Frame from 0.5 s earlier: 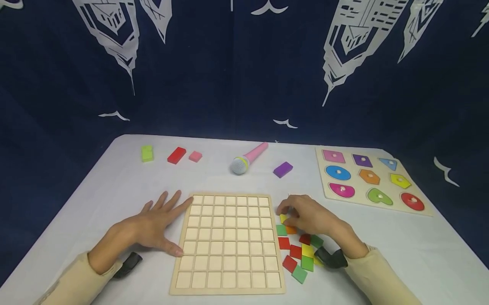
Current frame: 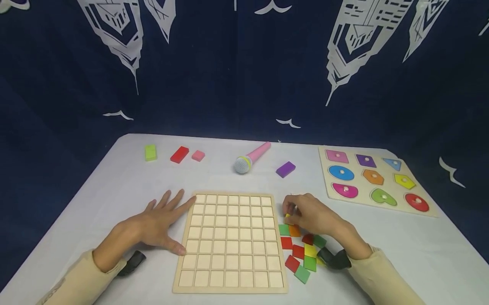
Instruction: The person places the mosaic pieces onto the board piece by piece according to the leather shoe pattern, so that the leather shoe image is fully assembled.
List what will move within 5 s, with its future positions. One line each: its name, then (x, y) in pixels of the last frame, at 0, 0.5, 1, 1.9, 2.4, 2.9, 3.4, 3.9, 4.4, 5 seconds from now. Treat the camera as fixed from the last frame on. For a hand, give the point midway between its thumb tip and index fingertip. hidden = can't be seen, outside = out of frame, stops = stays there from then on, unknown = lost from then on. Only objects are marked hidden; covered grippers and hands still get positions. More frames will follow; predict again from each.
yellow quarter-circle tile: (287, 214) (265, 216) (241, 218) (207, 234) stops
yellow quarter-circle tile: (320, 261) (320, 261) (320, 261) (320, 261) (320, 261) (320, 261) (320, 261) (322, 257) (318, 250) (264, 235)
right hand: (291, 219) (277, 215) (246, 218) (216, 233) (219, 242) (281, 246) (322, 263) (323, 263) (317, 256) (268, 238)

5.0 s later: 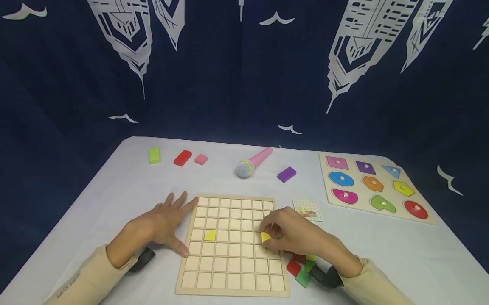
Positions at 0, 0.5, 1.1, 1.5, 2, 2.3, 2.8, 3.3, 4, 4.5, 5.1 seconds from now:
yellow quarter-circle tile: (265, 237) (237, 232) (234, 236) (231, 238) (236, 237) stops
yellow square tile: (312, 258) (312, 258) (312, 258) (312, 258) (312, 258) (312, 258) (312, 258) (312, 255) (289, 249) (250, 247) (227, 250)
right hand: (268, 240) (240, 237) (244, 241) (239, 247) (265, 259) (302, 256) (315, 256) (314, 260) (293, 252) (255, 249) (232, 256)

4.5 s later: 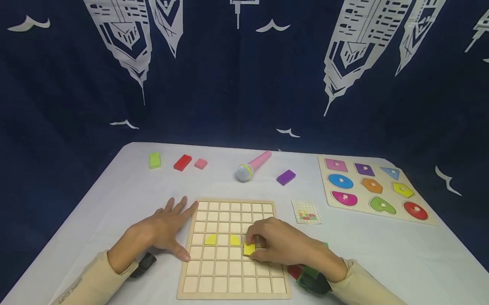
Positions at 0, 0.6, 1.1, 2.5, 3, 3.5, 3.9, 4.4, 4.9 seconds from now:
yellow square tile: (249, 249) (226, 253) stops
orange square tile: (296, 237) (296, 237) (296, 237) hidden (298, 238) (297, 238) (298, 237) (283, 235) (248, 238)
right hand: (255, 252) (232, 259) (228, 257) (280, 245) (300, 243) (300, 241) (300, 241) (286, 238) (251, 241)

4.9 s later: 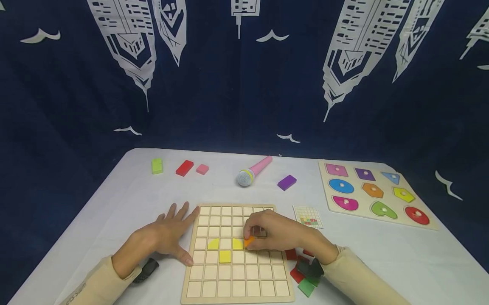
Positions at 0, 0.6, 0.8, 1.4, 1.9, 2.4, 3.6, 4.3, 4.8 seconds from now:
orange square tile: (249, 241) (222, 251) (218, 252) (211, 255) stops
green square tile: (288, 240) (288, 240) (288, 240) (288, 240) (288, 240) hidden (289, 240) (288, 240) (272, 240)
right hand: (253, 244) (226, 255) (222, 257) (215, 261) (220, 261) (251, 252) (294, 243) (293, 242) (276, 241)

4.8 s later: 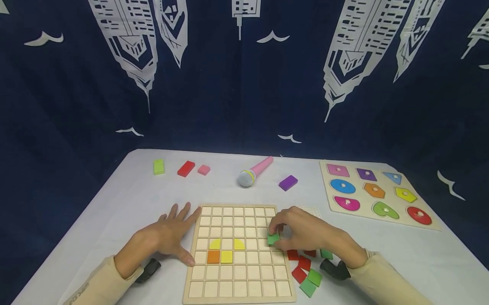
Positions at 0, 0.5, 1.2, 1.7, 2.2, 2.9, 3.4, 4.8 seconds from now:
green square tile: (274, 240) (247, 245) (216, 269) (212, 272) stops
right hand: (278, 242) (252, 247) (222, 271) (217, 276) (229, 279) (278, 271) (298, 269) (306, 274)

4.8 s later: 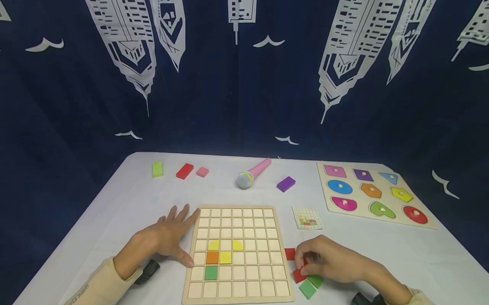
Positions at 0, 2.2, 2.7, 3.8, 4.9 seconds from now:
red square tile: (300, 274) (226, 272) stops
right hand: (304, 273) (232, 271) (236, 272) (293, 252) (295, 253)

